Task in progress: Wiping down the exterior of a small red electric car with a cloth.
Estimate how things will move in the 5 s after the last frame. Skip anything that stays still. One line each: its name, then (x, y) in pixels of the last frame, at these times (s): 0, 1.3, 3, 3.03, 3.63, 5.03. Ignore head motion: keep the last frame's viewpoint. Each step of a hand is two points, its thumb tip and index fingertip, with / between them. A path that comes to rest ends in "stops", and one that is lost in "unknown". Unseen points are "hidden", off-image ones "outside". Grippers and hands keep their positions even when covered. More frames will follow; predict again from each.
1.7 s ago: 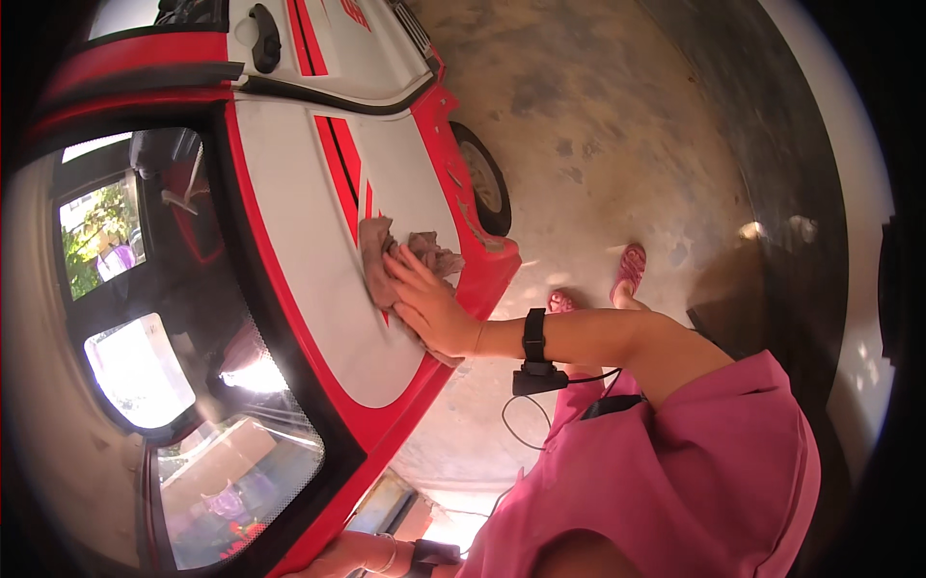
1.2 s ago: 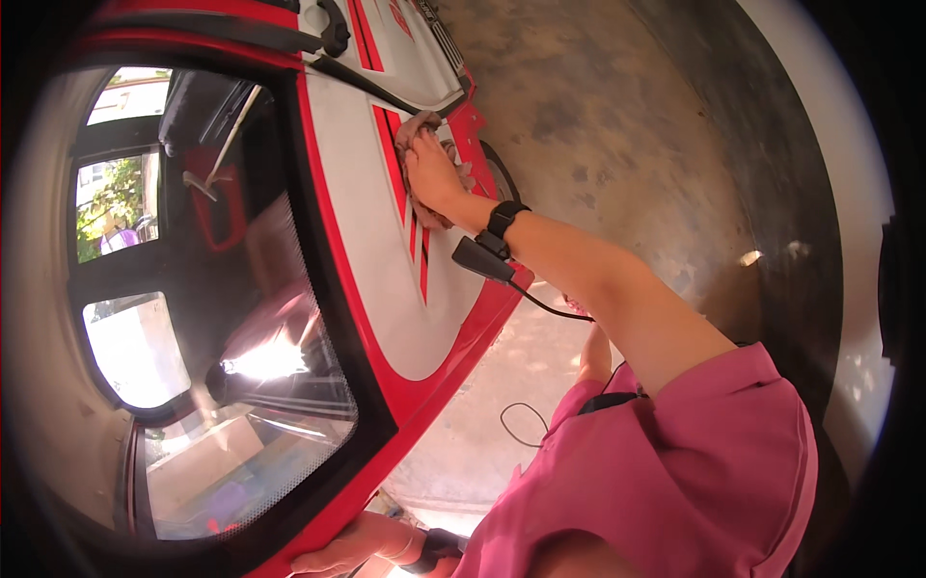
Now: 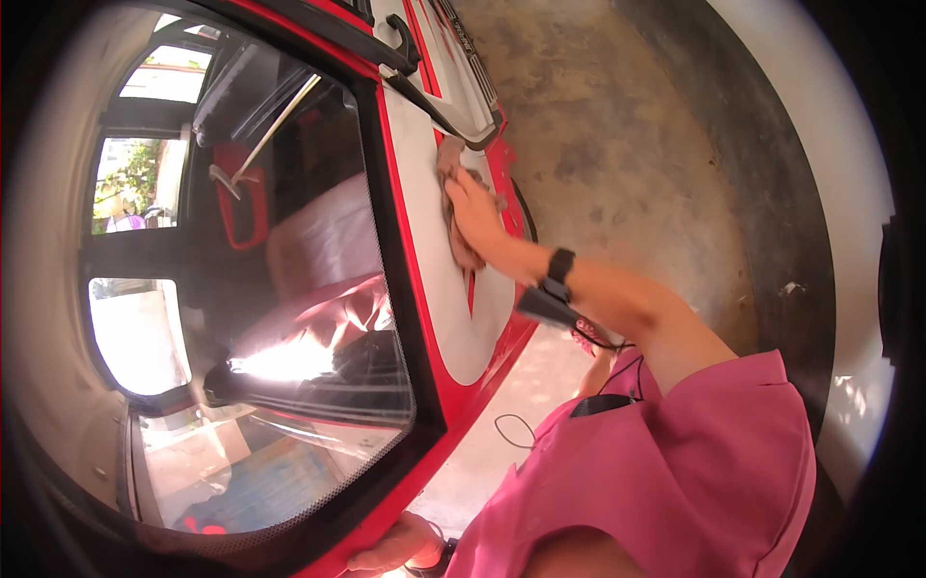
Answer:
gray-brown cleaning cloth: (463, 199) (468, 183) (491, 175) (488, 175) (442, 144) (448, 139)
right hand: (444, 190)/(438, 187) (457, 191)/(449, 175) (477, 154)/(481, 158) (475, 156)/(479, 159) (445, 155)/(439, 145) (441, 139)/(437, 129)

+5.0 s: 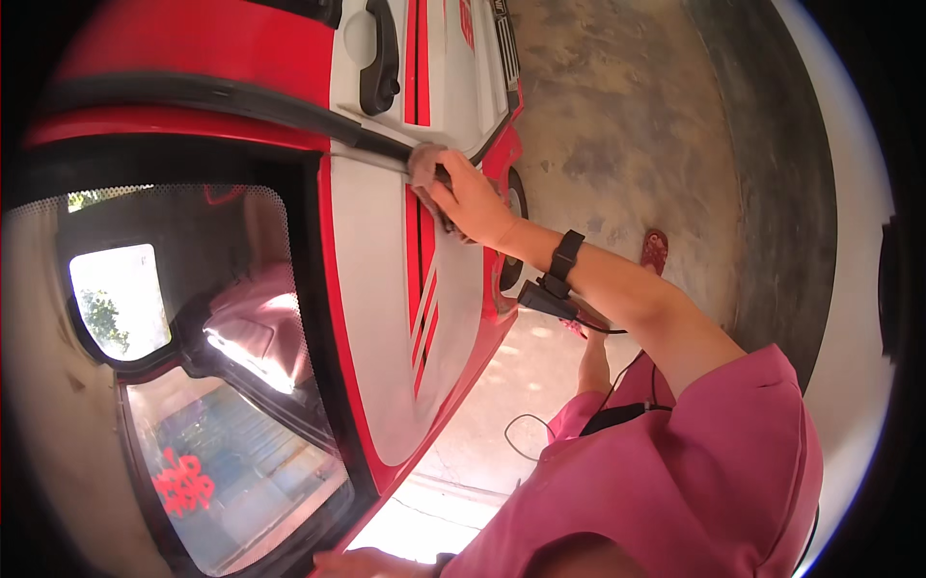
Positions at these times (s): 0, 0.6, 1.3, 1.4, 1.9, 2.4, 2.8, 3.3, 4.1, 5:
gray-brown cleaning cloth: (437, 186) (382, 153) (424, 144) (425, 146) (459, 165) (451, 174) (446, 185) (421, 187) (384, 189) (399, 255)
right hand: (428, 185)/(426, 170) (381, 186)/(375, 163) (424, 142)/(422, 134) (423, 149)/(422, 141) (454, 172)/(456, 160) (453, 186)/(458, 175) (443, 188)/(444, 180) (424, 197)/(424, 188) (379, 203)/(375, 193) (397, 275)/(396, 263)

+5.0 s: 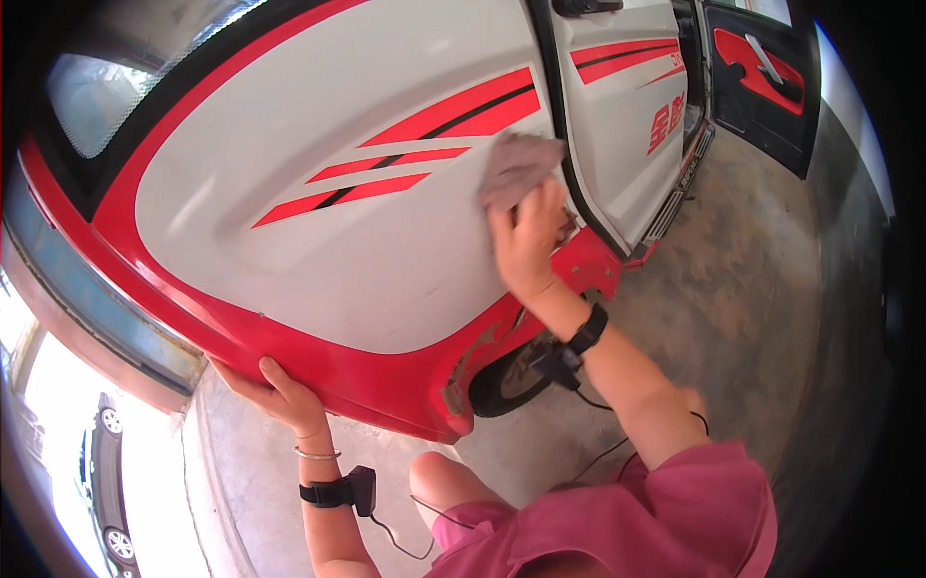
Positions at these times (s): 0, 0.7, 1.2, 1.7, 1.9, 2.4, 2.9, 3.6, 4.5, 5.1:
gray-brown cleaning cloth: (521, 184) (477, 118) (363, 124) (287, 296) (339, 318) (180, 193) (240, 256) (190, 138) (485, 146) (456, 297)
left hand: (261, 358)/(214, 351) (275, 351)/(224, 344) (293, 338)/(235, 335) (232, 409)/(225, 348) (268, 399)/(262, 359) (342, 384)/(320, 355) (353, 378)/(320, 357) (371, 375)/(312, 364) (320, 357)/(264, 349) (296, 369)/(249, 362)
right hand: (495, 202)/(510, 188) (482, 147)/(471, 124) (330, 143)/(321, 98) (288, 338)/(258, 327) (343, 355)/(319, 350) (173, 210)/(138, 201) (260, 297)/(217, 288) (166, 164)/(142, 150) (467, 124)/(477, 105) (452, 332)/(438, 320)

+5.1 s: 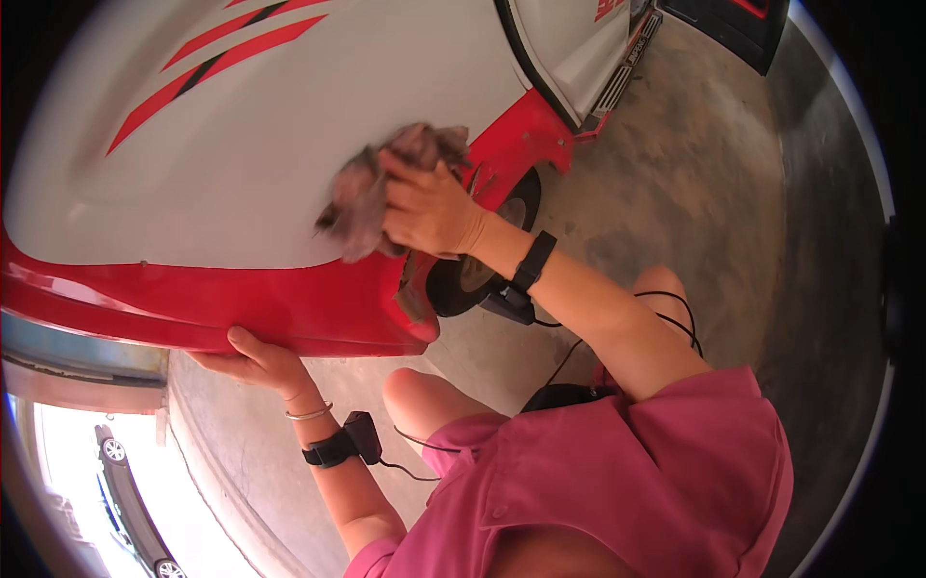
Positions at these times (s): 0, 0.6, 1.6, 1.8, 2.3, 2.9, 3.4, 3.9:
gray-brown cleaning cloth: (385, 188) (517, 143) (399, 334) (428, 346) (397, 319) (350, 290) (401, 354) (409, 336)
left hand: (225, 325)/(181, 336) (226, 327)/(181, 333) (213, 331)/(175, 329) (216, 330)/(176, 323) (223, 340)/(184, 335) (212, 340)/(177, 330) (218, 344)/(180, 334) (222, 348)/(179, 340)
right hand: (389, 229)/(369, 219) (518, 113)/(526, 103) (393, 352)/(384, 349) (435, 347)/(425, 347) (414, 334)/(378, 345) (349, 332)/(311, 337) (410, 363)/(399, 360) (437, 347)/(419, 353)

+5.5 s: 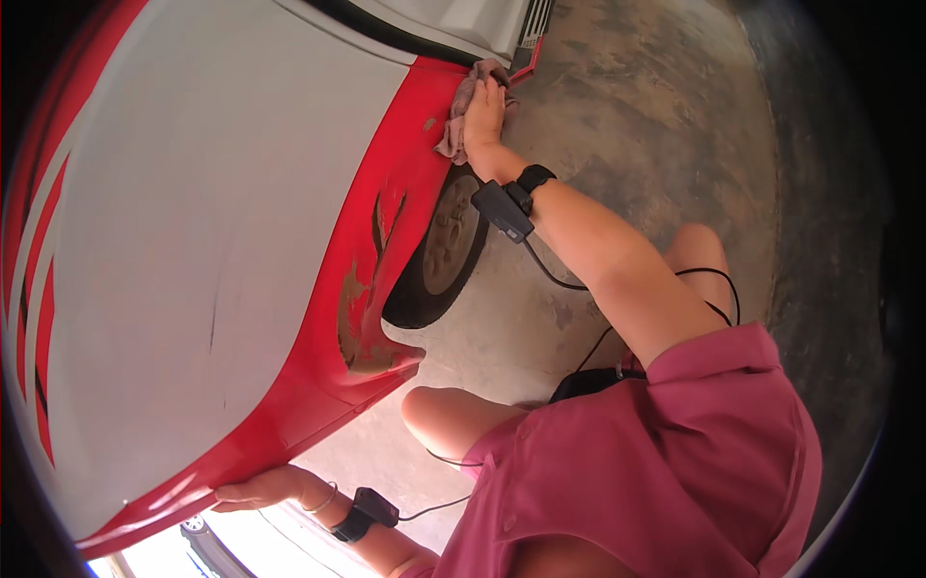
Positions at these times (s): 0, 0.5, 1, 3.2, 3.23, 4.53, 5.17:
gray-brown cleaning cloth: (472, 107) (469, 125) (511, 68) (381, 201) (380, 205) (375, 334) (394, 338)
left hand: (214, 491)/(196, 485) (215, 521)/(199, 515) (217, 473)/(196, 459) (220, 504)/(197, 485) (220, 504)/(196, 485) (218, 498)/(190, 488) (218, 497)/(190, 490)
right hand: (478, 82)/(481, 74) (464, 111)/(463, 113) (503, 51)/(492, 46) (367, 198)/(368, 149) (366, 202)/(368, 152) (372, 336)/(364, 306) (398, 370)/(386, 354)

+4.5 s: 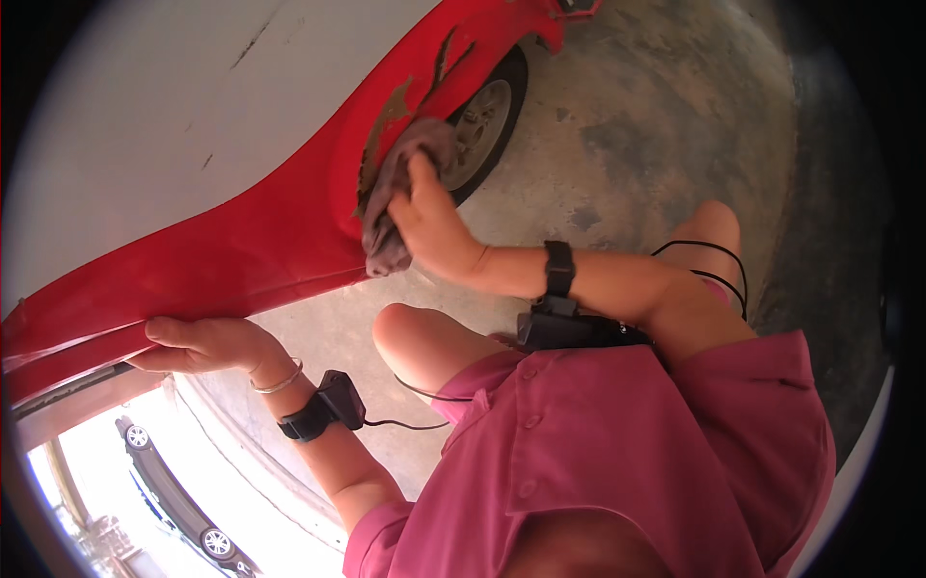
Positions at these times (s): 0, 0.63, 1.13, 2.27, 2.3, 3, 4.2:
gray-brown cleaning cloth: (401, 188) (407, 217) (495, 194) (402, 106) (406, 96) (445, 19) (550, 36)
left hand: (145, 329)/(116, 322) (144, 330)/(115, 326) (151, 325)/(120, 325) (151, 337)/(126, 342) (151, 338)/(126, 343) (147, 336)/(123, 332) (142, 354)/(128, 348)
right hand: (398, 189)/(400, 155) (400, 254)/(391, 232) (475, 237)/(460, 224) (408, 136)/(383, 136) (412, 127)/(388, 123) (442, 13)/outside (557, 18)/(558, 16)

